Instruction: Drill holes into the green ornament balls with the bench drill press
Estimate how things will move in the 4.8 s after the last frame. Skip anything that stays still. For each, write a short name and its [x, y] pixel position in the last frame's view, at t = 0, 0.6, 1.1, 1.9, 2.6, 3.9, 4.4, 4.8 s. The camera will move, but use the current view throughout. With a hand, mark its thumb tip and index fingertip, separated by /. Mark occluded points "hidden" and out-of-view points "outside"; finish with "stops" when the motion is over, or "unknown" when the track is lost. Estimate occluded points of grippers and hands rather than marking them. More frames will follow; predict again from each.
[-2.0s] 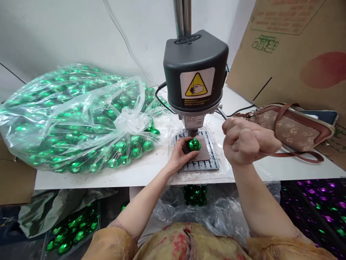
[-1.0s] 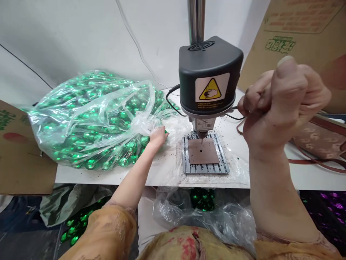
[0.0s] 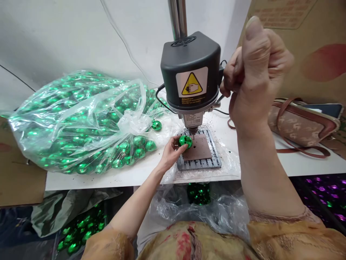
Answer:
drill press feed lever: [221, 98] [222, 99] [219, 102] [220, 109] [218, 102] [219, 93] [221, 94] [223, 94]
green ornament ball: [185, 142] [194, 143] [195, 142] [195, 142] [193, 143] hidden hidden hidden
green ornament ball: [157, 126] [157, 126] [157, 126] [157, 126] [157, 126] [163, 124] [184, 141] [191, 140]
left hand: [188, 143]/[182, 137] [197, 148]/[192, 137] [199, 147]/[193, 136] [199, 148]/[193, 137] [199, 148]/[189, 139] [164, 121]/[161, 118] [182, 138]/[177, 137] [193, 145]/[185, 135]
right hand: [262, 25]/[245, 71] [259, 25]/[243, 70] [262, 56]/[247, 102] [241, 117]/[249, 134] [251, 54]/[244, 102] [246, 12]/[235, 57] [267, 27]/[237, 53] [251, 23]/[240, 50]

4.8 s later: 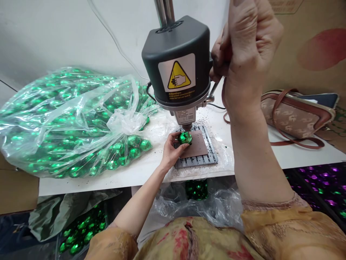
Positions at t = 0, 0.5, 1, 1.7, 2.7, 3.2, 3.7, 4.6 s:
drill press feed lever: [215, 87] [214, 87] [211, 100] [213, 104] [209, 94] [208, 94] [209, 93] [211, 95]
green ornament ball: [185, 138] [191, 140] [188, 140] [188, 140] [188, 158] hidden hidden hidden
green ornament ball: hidden hidden hidden hidden hidden hidden [153, 116] [187, 138]
left hand: [189, 142]/[180, 133] [196, 145]/[188, 135] [196, 145]/[188, 135] [196, 146]/[187, 135] [206, 169]/[196, 158] [156, 122]/[157, 121] [159, 114]/[154, 111] [189, 142]/[184, 132]
right hand: outside/[232, 35] outside/[235, 35] [255, 67]/[242, 117] [239, 111]/[240, 130] unknown

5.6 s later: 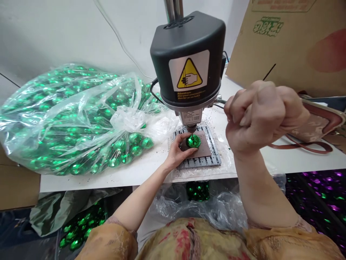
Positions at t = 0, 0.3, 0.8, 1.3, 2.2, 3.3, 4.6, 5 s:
green ornament ball: hidden hidden hidden hidden hidden [186, 139] [193, 142] [194, 142]
left hand: [197, 149]/[190, 136] [196, 148]/[190, 136] [196, 149]/[190, 136] [197, 147]/[188, 137] [156, 118]/[151, 119] [190, 144]/[184, 133] [198, 148]/[191, 135] [199, 148]/[191, 135]
right hand: [263, 86]/[246, 124] [253, 108]/[249, 130] [245, 121]/[247, 135] [258, 54]/[254, 102] [273, 22]/[255, 80] [276, 34]/[253, 90] [245, 115]/[249, 134] [239, 117]/[247, 136]

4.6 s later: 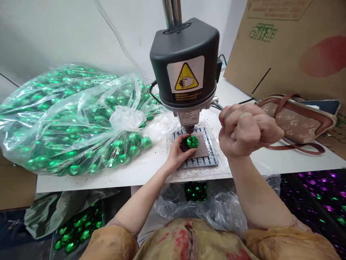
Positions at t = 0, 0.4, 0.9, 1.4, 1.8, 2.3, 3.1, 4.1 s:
drill press feed lever: [217, 106] [217, 107] [217, 104] [216, 98] [215, 96] [216, 96] [215, 96] [218, 99]
clear plastic bag of green balls: [75, 121] [75, 121] [75, 121] [75, 121] [73, 123] [72, 117] [57, 128] [57, 128]
green ornament ball: [192, 142] [192, 143] [192, 142] [209, 202] hidden hidden hidden hidden
green ornament ball: hidden hidden hidden hidden hidden hidden [158, 126] [186, 138]
left hand: [197, 149]/[190, 136] [197, 148]/[190, 136] [198, 148]/[189, 135] [209, 198]/[206, 177] [129, 149]/[100, 144] [106, 131]/[109, 134] [163, 131]/[163, 124] [189, 141]/[181, 134]
right hand: [239, 116]/[244, 135] [234, 118]/[242, 136] [248, 95]/[247, 127] [252, 22]/[247, 76] [255, 24]/[247, 76] [256, 22]/[247, 76] [262, 21]/[248, 79] [257, 24]/[243, 84]

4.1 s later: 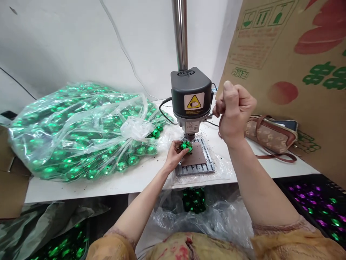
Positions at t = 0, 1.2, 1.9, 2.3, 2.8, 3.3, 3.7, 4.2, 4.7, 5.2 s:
drill press feed lever: [212, 114] [210, 119] [210, 121] [210, 122] [211, 115] [210, 114] [211, 115] [212, 115] [211, 118] [211, 120]
green ornament ball: [187, 147] [192, 150] [192, 151] [192, 151] [203, 195] hidden hidden hidden hidden hidden
green ornament ball: [156, 134] [156, 134] [156, 134] [156, 134] [156, 134] [158, 129] [184, 148] [191, 147] stops
left hand: [190, 148]/[182, 143] [196, 156]/[190, 144] [196, 156]/[190, 145] [196, 156]/[190, 144] [210, 205]/[206, 184] [160, 135]/[162, 129] [185, 151]/[182, 141] [193, 154]/[190, 144] [196, 155]/[190, 145] [196, 155]/[189, 146]
right hand: [227, 81]/[226, 106] [227, 115]/[231, 133] [225, 125]/[232, 138] [227, 126]/[229, 140] [228, 82]/[228, 104] [229, 84]/[228, 107] [230, 83]/[229, 106] [230, 84]/[227, 107] [231, 110]/[231, 130] [226, 124]/[231, 138]

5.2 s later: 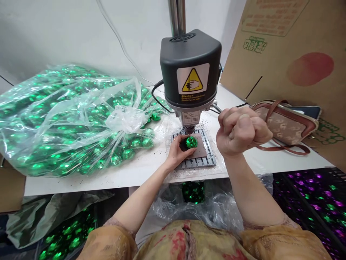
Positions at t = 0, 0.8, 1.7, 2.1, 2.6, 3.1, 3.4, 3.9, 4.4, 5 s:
drill press feed lever: [216, 108] [219, 102] [217, 100] [218, 102] [220, 102] [219, 102] [219, 103] [217, 107] [217, 108] [218, 101]
green ornament ball: [191, 142] [203, 194] hidden hidden hidden hidden hidden hidden hidden hidden
green ornament ball: [156, 116] [156, 116] [172, 130] [180, 138] [187, 139] [191, 141] [191, 142] [191, 142] [192, 142] [192, 154]
left hand: [195, 147]/[189, 137] [210, 196]/[202, 175] unknown
right hand: [240, 114]/[242, 133] [249, 51]/[245, 93] [256, 59]/[241, 100] [258, 62]/[243, 100] [255, 68]/[243, 104] [260, 67]/[243, 102] [257, 77]/[243, 112] [241, 111]/[241, 132] [235, 119]/[239, 135] [250, 28]/[243, 84]

